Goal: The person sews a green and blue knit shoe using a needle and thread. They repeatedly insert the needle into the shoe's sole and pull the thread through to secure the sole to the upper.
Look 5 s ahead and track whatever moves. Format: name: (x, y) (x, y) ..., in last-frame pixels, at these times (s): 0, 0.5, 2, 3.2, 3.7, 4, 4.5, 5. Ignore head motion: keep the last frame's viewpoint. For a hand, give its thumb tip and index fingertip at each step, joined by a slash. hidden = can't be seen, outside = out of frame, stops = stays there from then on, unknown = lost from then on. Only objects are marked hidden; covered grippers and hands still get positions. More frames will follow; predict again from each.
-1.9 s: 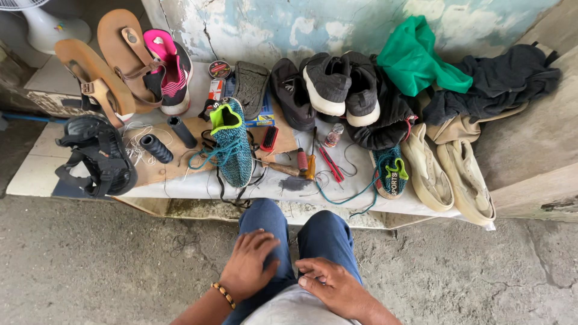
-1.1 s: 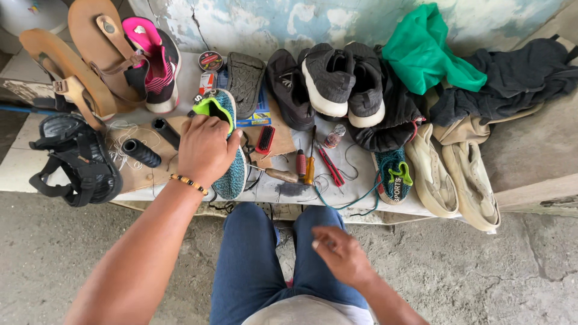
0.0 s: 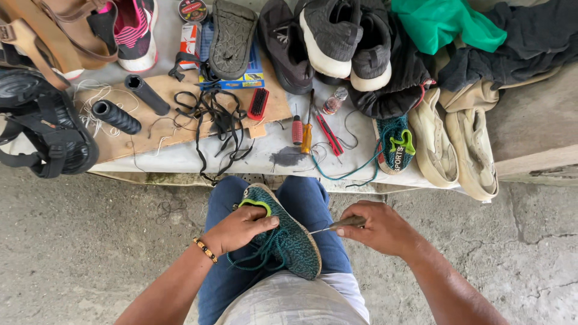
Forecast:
awl with brown wooden handle: (348, 223) (333, 233) (337, 234) (338, 240) (333, 237) (341, 233) (342, 236) (336, 240)
left hand: (274, 218)/(258, 232) (263, 203)/(264, 213) (264, 225)/(273, 226) (270, 240)/(267, 242) (270, 236)/(265, 241) (271, 237)/(270, 239) (284, 232)/(281, 234) (246, 212)/(250, 209)
right hand: (336, 230)/(341, 223) (324, 237)/(329, 236) (332, 234)/(325, 236) (333, 241)/(329, 242) (316, 238)/(329, 243) (315, 240)/(336, 235) (330, 228)/(324, 214) (333, 240)/(325, 226)

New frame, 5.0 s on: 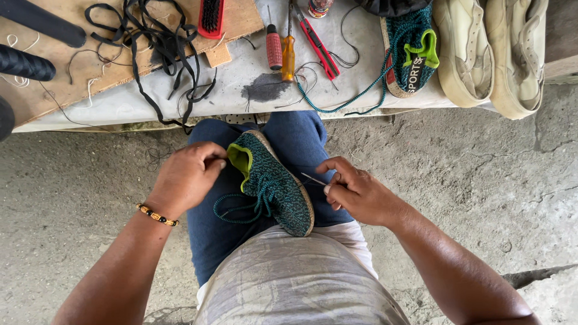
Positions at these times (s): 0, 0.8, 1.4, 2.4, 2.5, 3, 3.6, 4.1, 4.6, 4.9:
awl with brown wooden handle: (331, 188) (332, 182) (330, 182) (335, 201) (349, 199) (416, 159) (321, 180) (333, 187) (314, 190) (313, 190)
left hand: (224, 165)/(229, 160) (262, 179)/(243, 185) (257, 178)/(239, 184) (262, 175)/(247, 181) (261, 177)/(245, 182) (269, 172)/(263, 157) (234, 175)/(238, 167) (225, 161)/(226, 176) (237, 173)/(235, 168) (241, 170)/(222, 177)
right hand: (328, 188)/(318, 172) (326, 182)/(318, 181) (326, 183)/(316, 181) (332, 188)/(322, 200) (345, 182)/(330, 199) (424, 155)/(433, 82) (313, 183)/(307, 175) (321, 185)/(313, 182) (291, 197)/(314, 196) (291, 196)/(314, 198)

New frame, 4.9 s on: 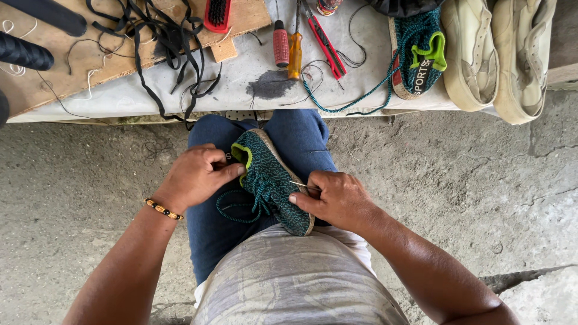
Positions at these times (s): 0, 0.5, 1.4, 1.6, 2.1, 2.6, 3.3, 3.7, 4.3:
awl with brown wooden handle: (315, 190) (313, 189) (326, 201) (325, 204) (342, 176) (315, 75) (306, 26) (301, 17) (307, 54)
awl with red handle: (281, 44) (281, 44) (281, 44) (281, 44) (281, 44) (281, 44) (281, 44) (278, 30) (310, 161)
left hand: (242, 167)/(223, 173) (229, 161)/(210, 176) (265, 175)/(234, 184) (273, 185)/(245, 188) (299, 198)/(280, 200) (285, 189)/(288, 179) (284, 185)/(282, 176) (289, 193)/(272, 185) (295, 197)/(278, 191)
right hand: (293, 195)/(316, 197) (295, 194)/(316, 195) (305, 212)/(305, 190) (306, 213)/(304, 194) (330, 172)/(317, 172) (302, 83)/(303, 56) (285, 39)/(289, 24) (274, 41)/(285, 29) (317, 166)/(294, 151)

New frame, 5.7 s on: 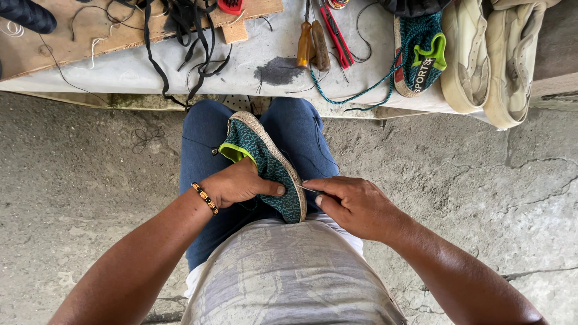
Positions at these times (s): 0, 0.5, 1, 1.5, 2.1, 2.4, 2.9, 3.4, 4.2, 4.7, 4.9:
teal knit shoe with lime green collar: (268, 168) (266, 168) (267, 169) (268, 169) (267, 167) (267, 166) (270, 169) (279, 169) (279, 170) stops
awl with red handle: (327, 194) (327, 192) (323, 188) (318, 187) (308, 189) (304, 190) (315, 176) (334, 171) stops
left hand: (304, 190)/(279, 189) (302, 187)/(274, 189) (301, 189)/(277, 190) (300, 189)/(282, 190) (298, 188)/(272, 190) (295, 188)/(264, 188) (282, 185)/(260, 182) (245, 141)/(244, 150) (215, 160)/(215, 157) (245, 161)/(253, 158) (253, 163)/(259, 168)
right hand: (319, 197)/(303, 182) (322, 195)/(303, 181) (316, 190)/(302, 185) (312, 189)/(304, 191) (302, 194)/(303, 192) (301, 193)/(302, 193) (310, 180)/(309, 178) (326, 176)/(322, 173) (331, 173)/(326, 172) (329, 178)/(326, 174) (328, 178)/(326, 175)

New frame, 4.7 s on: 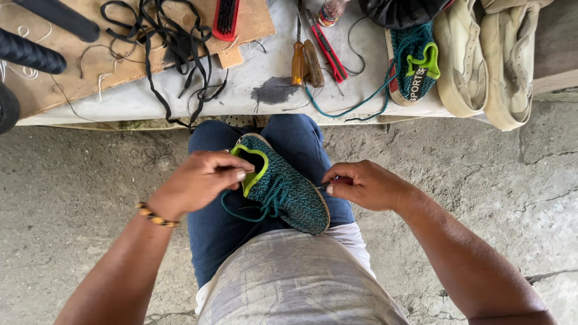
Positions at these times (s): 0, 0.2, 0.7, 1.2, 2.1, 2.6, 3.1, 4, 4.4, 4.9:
awl with red handle: (335, 184) (335, 183) (335, 192) (332, 190) (342, 182) (334, 187) (333, 193) (335, 179) (349, 191) (428, 156)
left hand: (245, 179)/(253, 176) (256, 178)/(262, 183) (262, 195)/(260, 198) (259, 196)/(250, 197) (268, 196)/(267, 200) (280, 189)/(287, 182) (253, 189)/(252, 185) (219, 162)/(214, 151) (228, 171)/(225, 156) (221, 171)/(218, 165)
right hand: (329, 190)/(326, 186) (328, 191)/(326, 187) (326, 197)/(325, 188) (323, 191)/(327, 191) (315, 191)/(339, 189) (324, 180)/(321, 186) (314, 207)/(323, 191) (327, 184)/(320, 175) (349, 185)/(335, 190) (442, 129)/(452, 75)

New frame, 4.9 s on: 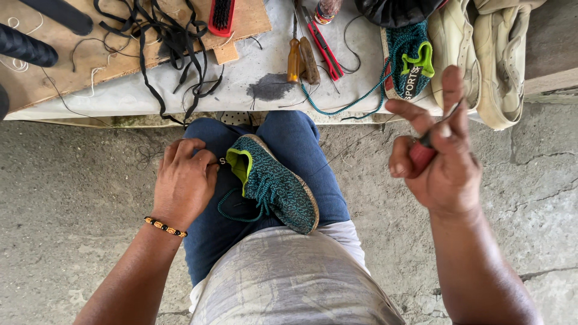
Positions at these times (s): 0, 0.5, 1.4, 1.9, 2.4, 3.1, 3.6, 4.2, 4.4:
awl with red handle: (422, 153) (330, 180) (328, 192) (324, 195) (342, 188) (338, 200) (329, 202) stops
left hand: (215, 169)/(212, 163) (205, 176)/(202, 193) (239, 174)/(230, 166) (228, 164)/(211, 177) (230, 163)/(225, 168) (274, 185)/(246, 193) (289, 184)/(262, 197) (274, 187)/(281, 186) (281, 190)/(288, 189)
right hand: (435, 126)/(445, 73) (317, 184)/(314, 182) (297, 199)/(322, 195) (300, 195)/(319, 199) (316, 194)/(324, 187) (319, 207)/(322, 191) (321, 204)/(307, 190) stops

